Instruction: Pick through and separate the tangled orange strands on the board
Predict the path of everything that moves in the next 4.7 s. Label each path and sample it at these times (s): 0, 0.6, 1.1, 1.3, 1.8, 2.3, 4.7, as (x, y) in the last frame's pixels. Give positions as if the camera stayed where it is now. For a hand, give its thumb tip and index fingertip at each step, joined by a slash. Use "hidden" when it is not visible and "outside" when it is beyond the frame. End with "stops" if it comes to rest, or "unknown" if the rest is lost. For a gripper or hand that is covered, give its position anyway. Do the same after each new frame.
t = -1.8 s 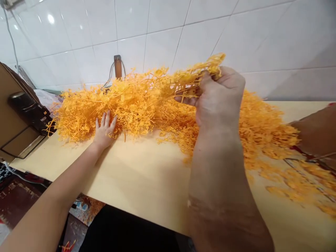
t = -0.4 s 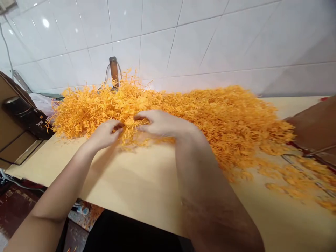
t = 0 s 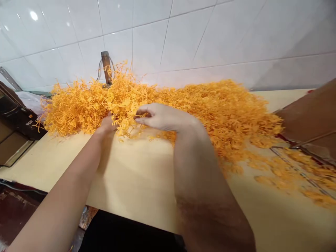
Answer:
tangled orange plastic sprig: (126, 120) (132, 129) (141, 136) (138, 142) (134, 148) (135, 150) (135, 154)
right hand: (136, 121)/(131, 120) (135, 119)/(133, 115) (134, 128)/(129, 121) (131, 132)/(126, 124) (147, 126)/(149, 124) (140, 136)/(140, 137) (186, 114)/(192, 112)

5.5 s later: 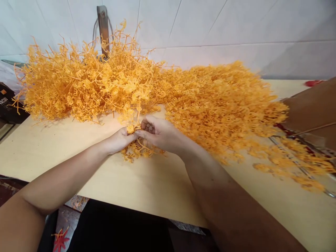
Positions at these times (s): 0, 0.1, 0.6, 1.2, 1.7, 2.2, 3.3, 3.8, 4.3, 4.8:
tangled orange plastic sprig: (136, 142) (137, 142) (138, 141) (138, 142) (137, 143) (136, 139) (137, 145) (133, 138) (129, 138) (128, 137)
left hand: (148, 134)/(144, 135) (147, 134)/(143, 136) (146, 133)/(142, 133) (144, 134)/(142, 137) (140, 135)/(133, 139) (141, 138)/(139, 141) (142, 133)/(140, 139) (144, 124)/(139, 125) (135, 122)/(132, 125) (138, 124)/(133, 127)
right hand: (136, 133)/(143, 132) (139, 131)/(144, 132) (155, 117)/(152, 119) (195, 112)/(192, 106) (189, 111)/(182, 109) (128, 129)/(133, 126) (161, 110)/(167, 114) (139, 137)/(142, 140) (137, 139)/(143, 142) (152, 122)/(151, 122)

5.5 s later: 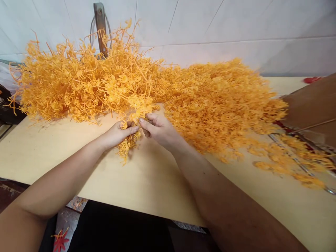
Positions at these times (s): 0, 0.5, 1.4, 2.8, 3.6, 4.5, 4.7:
left hand: (144, 127)/(142, 129) (144, 124)/(141, 124) (138, 122)/(137, 125) (144, 127)/(138, 132) (149, 130)/(144, 137) (142, 121)/(137, 130) (141, 123)/(137, 126)
right hand: (137, 120)/(143, 127) (140, 116)/(142, 117) (145, 118)/(144, 121) (179, 106)/(184, 106) (140, 126)/(138, 126) (138, 137)/(144, 138) (141, 137)/(147, 139)

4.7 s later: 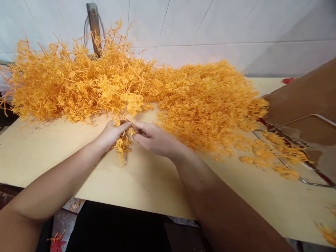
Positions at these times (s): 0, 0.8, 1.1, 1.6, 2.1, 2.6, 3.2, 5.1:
tangled orange plastic sprig: (123, 140) (117, 136) (119, 134) (124, 132) (125, 133) (125, 134) (124, 134) (116, 134)
left hand: (135, 123)/(132, 126) (123, 115)/(122, 120) (122, 113)/(121, 120) (123, 112)/(125, 118) (126, 116)/(123, 120) (130, 117)/(127, 120) (127, 115)/(126, 121) (118, 113)/(115, 112)
right hand: (136, 137)/(141, 138) (155, 111)/(166, 121) (157, 111)/(163, 116) (125, 131)/(135, 138) (128, 129)/(136, 137) (130, 125)/(143, 135) (147, 120)/(144, 118) (123, 156)/(137, 159)

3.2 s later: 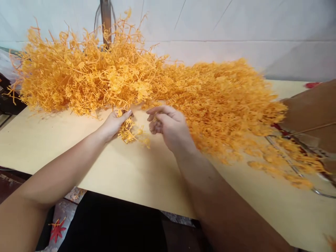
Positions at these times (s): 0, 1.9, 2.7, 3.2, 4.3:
tangled orange plastic sprig: (129, 130) (122, 128) (120, 122) (121, 123) (117, 121)
left hand: (134, 110)/(132, 117) (124, 107)/(121, 106) (122, 104)/(119, 105) (124, 104)/(121, 105) (116, 101)/(116, 107)
right hand: (155, 117)/(151, 114) (128, 150)/(142, 155) (158, 129)/(155, 122) (144, 126)/(143, 126) (172, 125)/(164, 119)

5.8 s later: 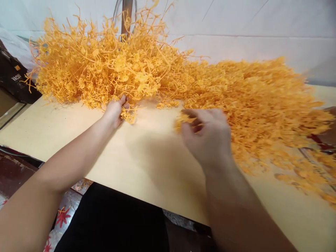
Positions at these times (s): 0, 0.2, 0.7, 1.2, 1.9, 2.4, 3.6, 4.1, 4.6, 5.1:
tangled orange plastic sprig: hidden (135, 119) (139, 123) (143, 127) (138, 126) (126, 116) (149, 124) (166, 122) (166, 123) (169, 126)
right hand: (185, 125)/(176, 116) (202, 121)/(192, 116) (189, 118)/(184, 118) (144, 130)/(147, 131) (142, 141)/(151, 144) (134, 154)/(140, 160) (145, 132)/(155, 130) (177, 123)/(176, 121) (166, 124)/(173, 121) (167, 123)/(182, 137)

